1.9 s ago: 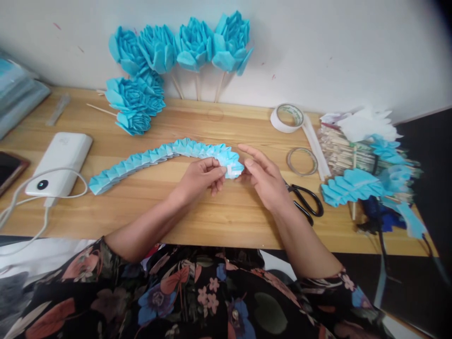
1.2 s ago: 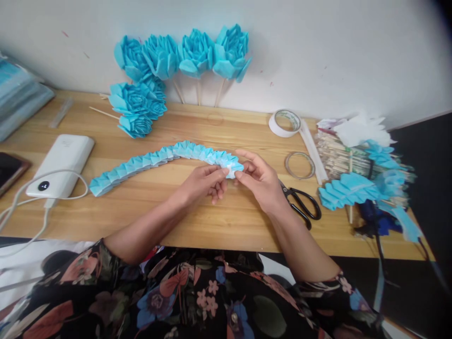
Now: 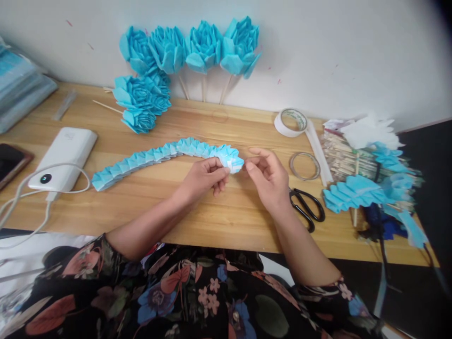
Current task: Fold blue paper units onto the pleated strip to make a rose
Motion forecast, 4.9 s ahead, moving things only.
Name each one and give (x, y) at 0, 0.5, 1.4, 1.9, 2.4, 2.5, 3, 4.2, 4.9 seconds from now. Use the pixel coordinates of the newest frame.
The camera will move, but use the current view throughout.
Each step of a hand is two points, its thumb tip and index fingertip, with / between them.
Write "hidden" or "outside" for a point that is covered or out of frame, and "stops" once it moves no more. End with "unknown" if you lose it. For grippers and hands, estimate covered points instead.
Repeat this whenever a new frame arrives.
blue pleated paper strip: (172, 149) (173, 148) (201, 154) (184, 145) (182, 147) stops
left hand: (231, 170)/(225, 176) (233, 160)/(235, 180) (227, 158)/(236, 169) (234, 160)/(240, 176) (233, 174)/(230, 179) (234, 175)/(230, 180) (232, 177)/(228, 180) stops
right hand: (245, 163)/(247, 151) (240, 169)/(242, 149) (289, 154)/(282, 144) (250, 168)/(249, 148) (241, 173)/(237, 153) (238, 175)/(237, 151) (240, 172)/(236, 151) (238, 171)/(240, 144) (245, 166)/(242, 143)

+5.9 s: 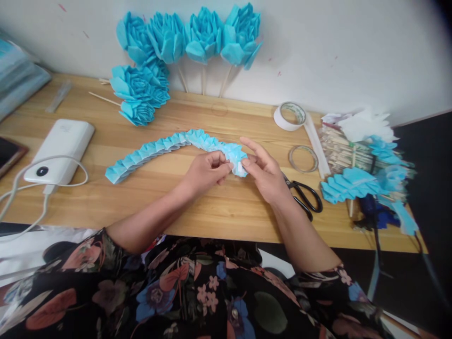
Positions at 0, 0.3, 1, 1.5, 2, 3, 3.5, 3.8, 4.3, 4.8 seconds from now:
right hand: (240, 161)/(238, 139) (241, 160)/(240, 139) (237, 167)/(236, 142) (239, 164)/(239, 139) (238, 168)/(236, 178) (238, 166)/(239, 177) (237, 165)/(241, 177) (237, 165)/(244, 178) (238, 166)/(238, 179) (239, 168)/(238, 178)

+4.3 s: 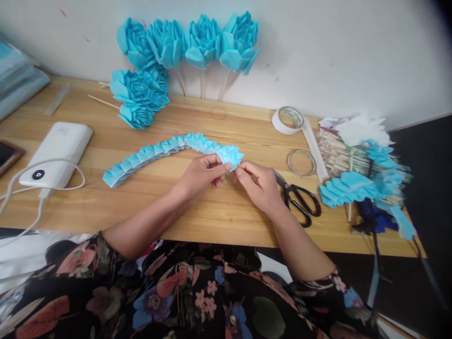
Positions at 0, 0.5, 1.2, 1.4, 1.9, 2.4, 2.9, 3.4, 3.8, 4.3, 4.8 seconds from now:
small white tape backing piece: hidden (234, 168) (250, 142) (253, 141) (254, 140) (252, 141) (245, 152) (228, 184) stops
left hand: (237, 166)/(223, 173) (231, 163)/(222, 171) (226, 159)/(218, 167) (228, 159)/(222, 168) (235, 171)/(229, 174) (234, 170)/(225, 177) (230, 166)/(223, 173) stops
right hand: (237, 170)/(237, 182) (238, 171)/(237, 181) (242, 161)/(243, 142) (239, 165)/(244, 140) (241, 164)/(245, 140) (241, 162)/(245, 140) (246, 166)/(246, 149) (240, 167)/(239, 147) stops

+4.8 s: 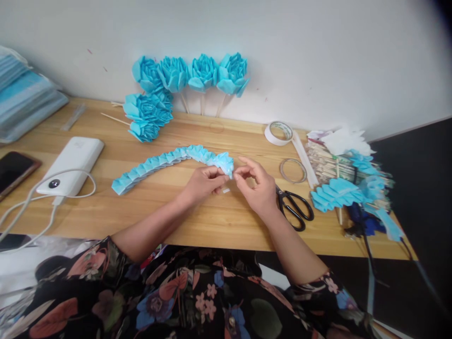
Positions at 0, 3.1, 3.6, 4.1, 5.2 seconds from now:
blue pleated paper strip: (177, 154) (188, 152) stops
blue paper rose on a stick: (232, 74) (232, 74) (232, 74) (231, 77) (205, 85)
right hand: (237, 175)/(236, 158) (153, 270)/(140, 264) (225, 185)/(215, 173) (228, 113)/(226, 109) (217, 151)/(219, 158)

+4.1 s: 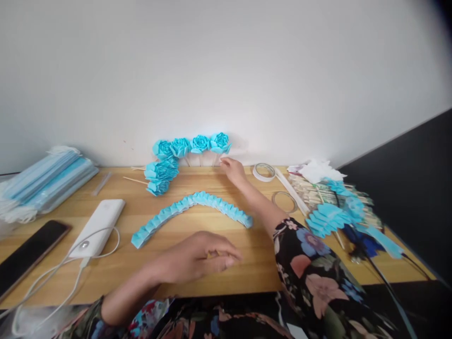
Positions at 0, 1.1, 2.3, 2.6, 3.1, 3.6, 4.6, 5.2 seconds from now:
blue paper rose on a stick: (220, 144) (206, 168) (210, 195) (215, 193) (215, 197) (210, 200) (213, 204) (213, 207)
left hand: (236, 263)/(245, 265) (204, 193)/(200, 177) (205, 194)/(207, 214) (207, 196)/(207, 214) (205, 204)/(203, 196) (199, 200)/(203, 199) (204, 202)/(204, 203) (204, 203)/(205, 206)
right hand: (221, 164)/(219, 161) (218, 199)/(220, 204) (220, 206)/(214, 177) (222, 201)/(220, 182) (217, 204)/(217, 185) (212, 209)/(214, 190) (212, 206)/(211, 197) (211, 206)/(212, 199)

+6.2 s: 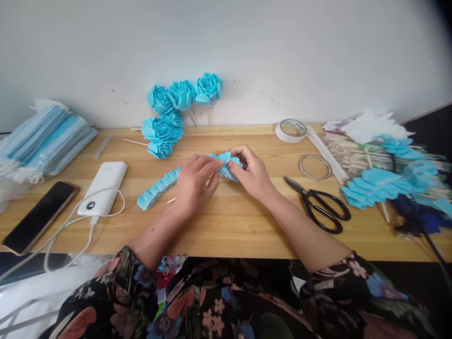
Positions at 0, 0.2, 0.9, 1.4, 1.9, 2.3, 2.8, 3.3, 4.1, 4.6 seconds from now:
left hand: (217, 170)/(225, 165) (216, 171)/(225, 162) (216, 166)/(219, 165) (212, 163)/(213, 170) (215, 165)/(213, 169) (216, 166)/(215, 171) (218, 167)/(215, 173) (214, 163)/(212, 169) (219, 170)/(221, 173) (217, 169)/(218, 170)
right hand: (227, 162)/(228, 157) (229, 159)/(228, 157) (226, 161)/(230, 160) (223, 165)/(227, 162) (223, 165)/(227, 162) (219, 169)/(222, 155) (221, 171)/(221, 152) (222, 172)/(220, 152) (224, 171)/(218, 153) (225, 166)/(220, 149)

